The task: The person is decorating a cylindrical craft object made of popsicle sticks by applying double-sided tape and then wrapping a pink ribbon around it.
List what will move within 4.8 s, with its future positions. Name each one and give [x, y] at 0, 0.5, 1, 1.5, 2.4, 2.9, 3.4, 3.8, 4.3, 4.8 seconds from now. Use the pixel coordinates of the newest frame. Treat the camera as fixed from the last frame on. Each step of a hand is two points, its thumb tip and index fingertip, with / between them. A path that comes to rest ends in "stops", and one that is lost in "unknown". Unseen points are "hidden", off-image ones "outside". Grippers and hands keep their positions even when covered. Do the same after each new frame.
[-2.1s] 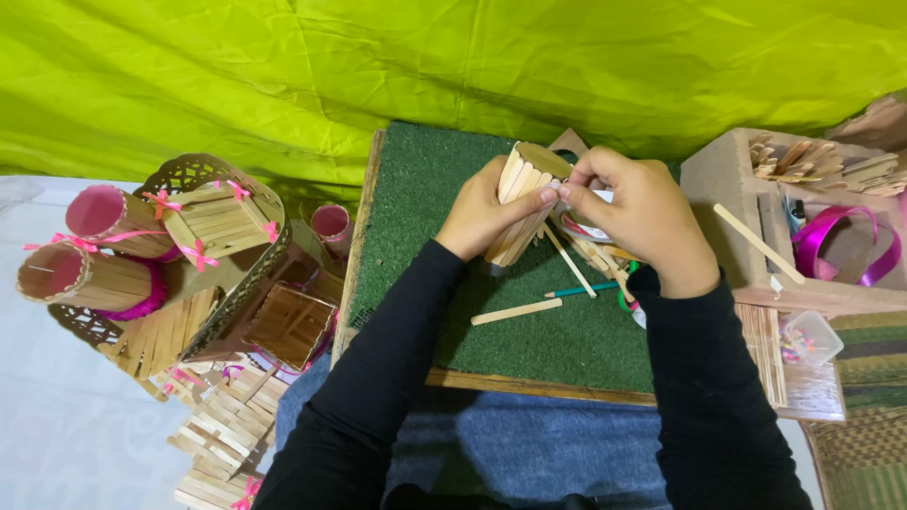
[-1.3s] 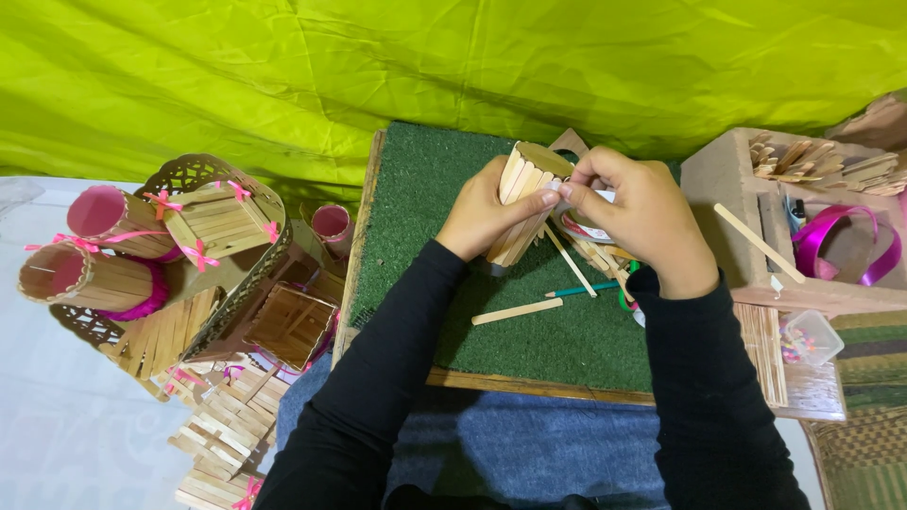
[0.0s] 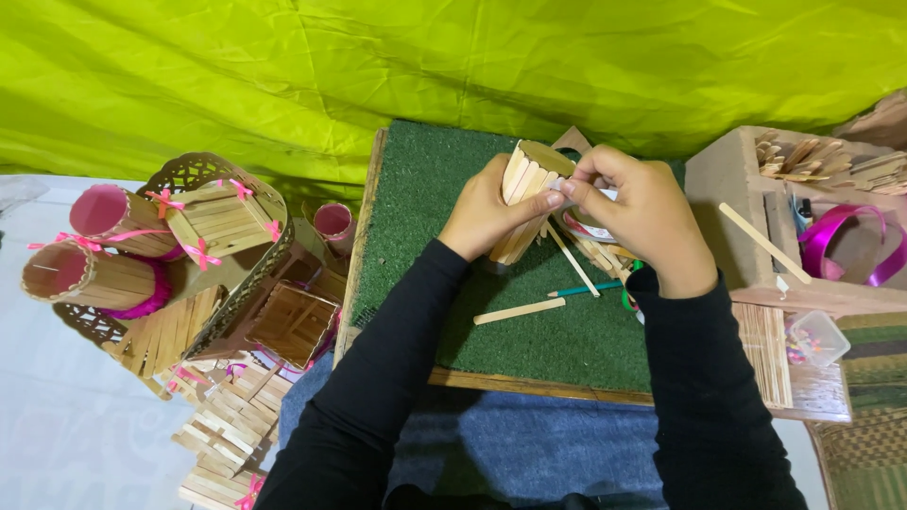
popsicle stick cylinder: [526, 203] [521, 198] [517, 196] [515, 208] [509, 224] [507, 232] [522, 231] [538, 223] [528, 226] [522, 233]
narrow double-sided tape roll: [592, 215] [588, 217] [607, 212] [609, 209] [610, 207] [609, 213] [629, 218] [621, 218] [612, 229] [620, 229]
left hand: [562, 203]/[526, 174] [552, 192]/[522, 161] [544, 186]/[524, 159] [535, 191]/[532, 175] [496, 189]/[526, 180] [485, 202]/[537, 188] [498, 195]/[535, 176] [517, 198]/[533, 161] [548, 230]/[548, 177] [525, 228]/[538, 183]
right hand: [569, 185]/[577, 194] [564, 190]/[574, 189] [588, 192]/[597, 193] [586, 184]/[591, 186] [576, 188]/[582, 202] [576, 206]/[580, 178] [589, 208]/[589, 206] [578, 204]/[592, 208] [587, 218]/[591, 199] [591, 216]/[586, 211]

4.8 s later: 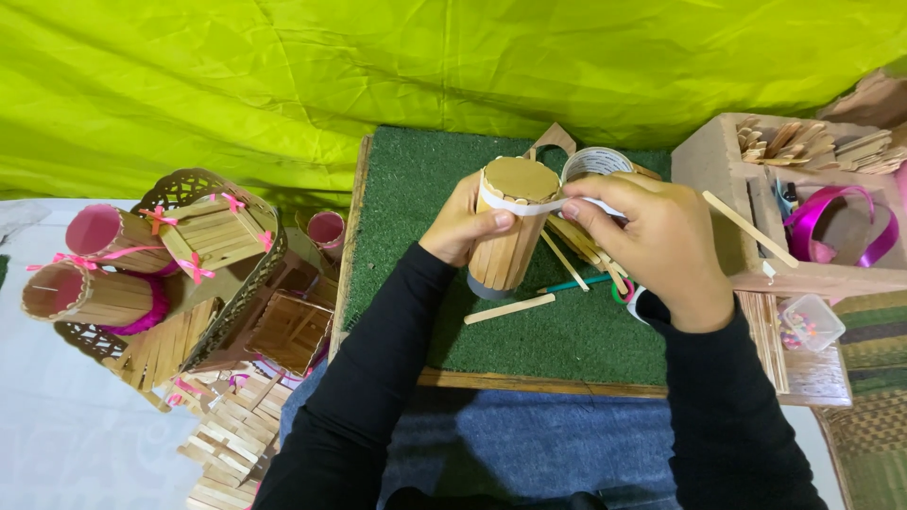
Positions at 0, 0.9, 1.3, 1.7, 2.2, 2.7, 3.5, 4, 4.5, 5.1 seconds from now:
popsicle stick cylinder: [509, 227] [497, 243] [513, 227] [519, 217] [510, 215] [496, 222] [486, 233] [487, 235] [488, 235] [502, 245]
narrow double-sided tape roll: [602, 218] [601, 221] [601, 220] [589, 219] [595, 221] [595, 230] [590, 227] [590, 232] stops
left hand: [511, 222]/[523, 177] [480, 252]/[518, 178] [494, 218]/[524, 172] [524, 244]/[535, 170] [510, 206]/[523, 168] [478, 196]/[510, 169] [448, 207]/[504, 173] [451, 206]/[497, 167] [454, 204]/[500, 171] [490, 215]/[524, 179]
right hand: [573, 206]/[567, 202] [565, 212]/[564, 213] [570, 210]/[574, 212] [559, 207]/[571, 204] [574, 208]/[578, 198] [578, 209]/[580, 205] [550, 203]/[549, 217] [545, 205]/[556, 218] [540, 202]/[553, 216] [562, 204]/[569, 187]

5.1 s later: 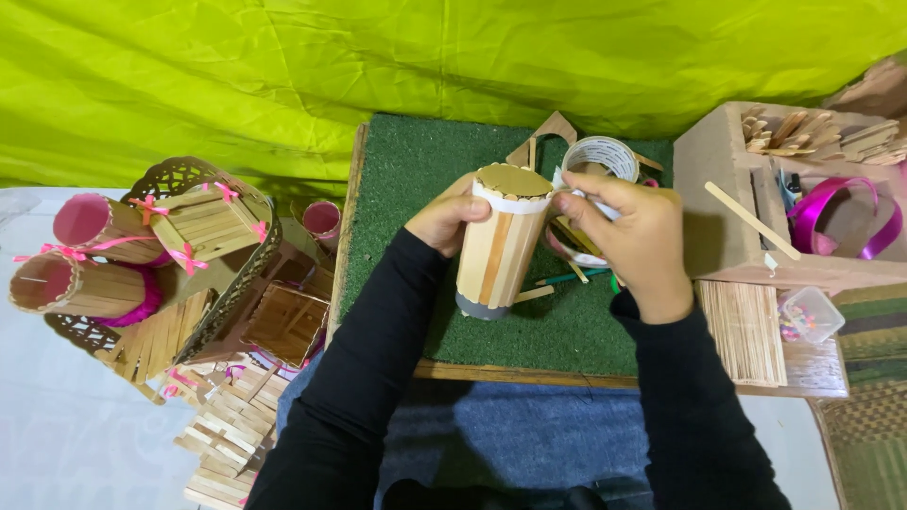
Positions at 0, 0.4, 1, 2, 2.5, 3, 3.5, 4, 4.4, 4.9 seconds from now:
popsicle stick cylinder: [499, 241] [483, 237] [480, 234] [482, 232] [480, 231] [483, 234] [483, 233] [481, 233] stops
narrow double-sided tape roll: [587, 229] [575, 234] [553, 249] stops
green and pink scissors: [616, 280] [616, 280] [616, 280] [679, 215] [660, 198] [682, 200] [620, 208] [613, 205] [609, 205] [618, 216]
left hand: [487, 211]/[521, 174] [474, 183]/[490, 185] [470, 178]/[486, 181] [470, 187]/[493, 177] [471, 177]/[482, 177] [480, 181]/[489, 180] [476, 180]/[490, 181] [475, 179]/[488, 180] [476, 180]/[488, 181] [482, 188]/[498, 188]
right hand: [559, 199]/[566, 182] [573, 213]/[588, 175] [650, 225]/[637, 191] [709, 195]/[699, 182] [656, 207]/[642, 192] [677, 180]/[674, 164] [621, 199]/[613, 175] [638, 218]/[602, 161] [625, 223]/[615, 167] [639, 224]/[625, 193]

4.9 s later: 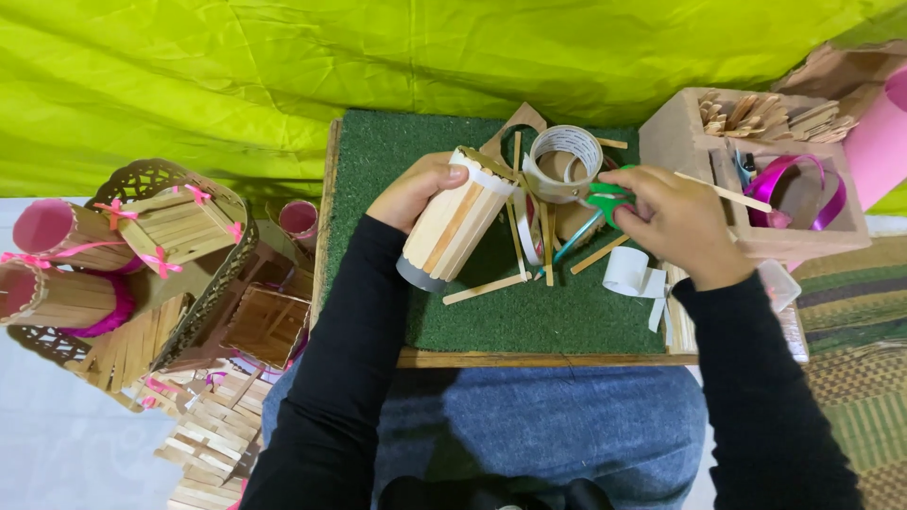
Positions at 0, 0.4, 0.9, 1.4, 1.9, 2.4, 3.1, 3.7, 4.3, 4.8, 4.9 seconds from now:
popsicle stick cylinder: [456, 220] [457, 227] [447, 218] [451, 226] [460, 235] [458, 233] [445, 219] [436, 218] [434, 216] [432, 200] [441, 197]
narrow double-sided tape roll: [529, 229] [529, 229] [529, 229] [529, 229] [529, 229] [529, 229] [529, 229] [529, 229] [545, 192] [532, 230] [526, 230]
green and pink scissors: [595, 195] [571, 205] [570, 187] [580, 200] [570, 195] [561, 197] [601, 170] [581, 215] [608, 170] stops
left hand: [461, 175]/[478, 175] [472, 204]/[499, 184] [443, 167]/[468, 164] [444, 178]/[474, 173] [462, 192]/[495, 183] [461, 191]/[492, 182] [440, 159]/[495, 164] [414, 130]/[505, 166] [408, 134]/[494, 158] [391, 128]/[471, 133] [399, 129]/[469, 129]
right hand: [616, 207]/[601, 177] [606, 229]/[581, 177] [608, 218]/[584, 154] [613, 219]/[569, 168] [610, 215]/[587, 175] [608, 211]/[583, 180] [641, 186]/[632, 131] [601, 260]/[596, 257] [528, 225]/[546, 188] [519, 268]/[521, 253] [507, 257]/[517, 243]

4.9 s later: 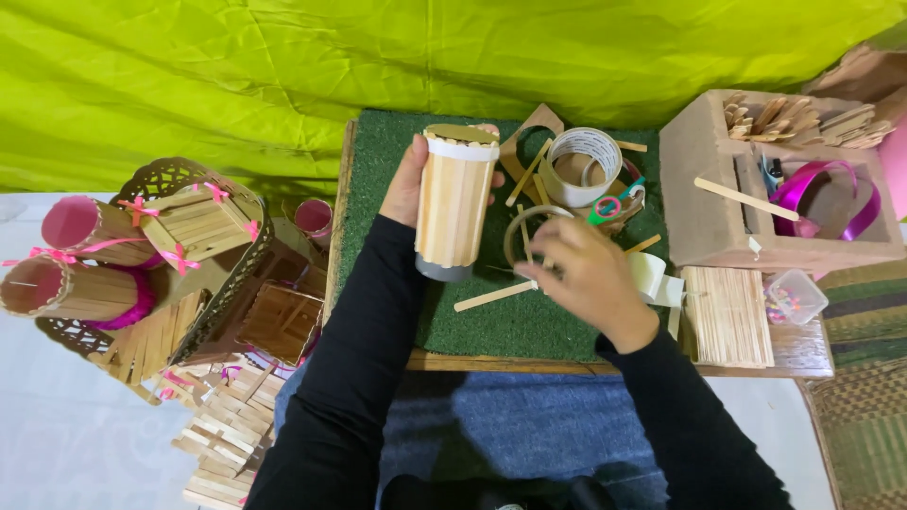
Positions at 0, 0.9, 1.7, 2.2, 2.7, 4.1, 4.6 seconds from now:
popsicle stick cylinder: [455, 203] [478, 208] [481, 198] [480, 201] [484, 201] [486, 190] [491, 197]
left hand: [415, 134]/[485, 134] [445, 150]/[490, 151] [490, 207]/[499, 143] [494, 213]/[505, 150] [496, 215]/[509, 151] [491, 214]/[492, 128] [504, 216]/[506, 138]
right hand: [520, 264]/[531, 250] [516, 174]/[535, 162] [525, 191]/[578, 220] [527, 187]/[577, 207] [528, 193]/[571, 192] [524, 199]/[532, 208] [537, 185]/[543, 197]

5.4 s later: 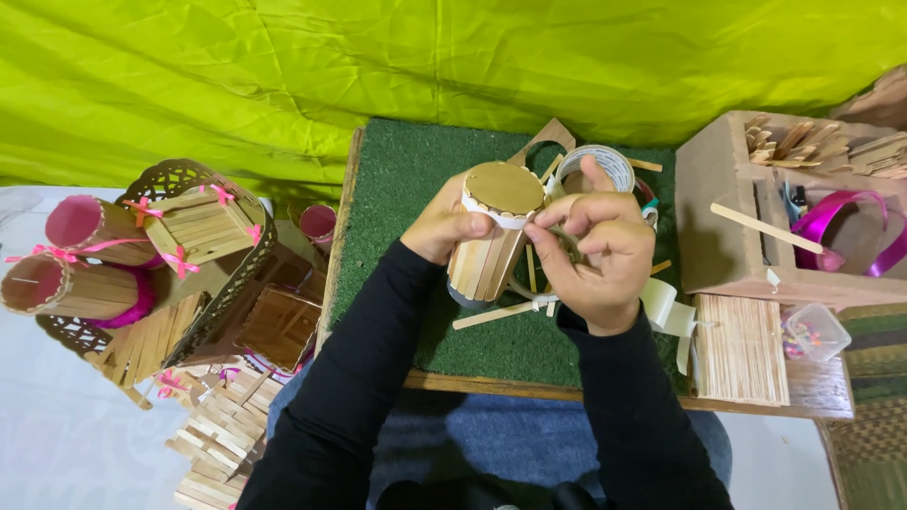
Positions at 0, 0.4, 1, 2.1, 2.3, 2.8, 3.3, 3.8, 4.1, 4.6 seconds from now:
popsicle stick cylinder: [493, 231] [489, 226] [492, 226] [494, 219] [493, 222] [488, 218] [493, 214] [495, 215] [502, 215] [506, 214]
left hand: [488, 230]/[517, 177] [495, 239]/[516, 174] [499, 242]/[519, 173] [498, 231]/[509, 149] [497, 234]/[510, 156] [481, 196]/[508, 156] [517, 239]/[513, 161] [519, 240]/[516, 163] [521, 240]/[517, 160] [531, 242]/[518, 157]
right hand: [532, 220]/[590, 252] [528, 220]/[582, 257] [530, 224]/[582, 239] [536, 213]/[576, 221] [537, 209]/[569, 212] [496, 223]/[536, 159] [520, 209]/[565, 228] [536, 215]/[584, 238] [536, 207]/[575, 237] [541, 200]/[571, 228]

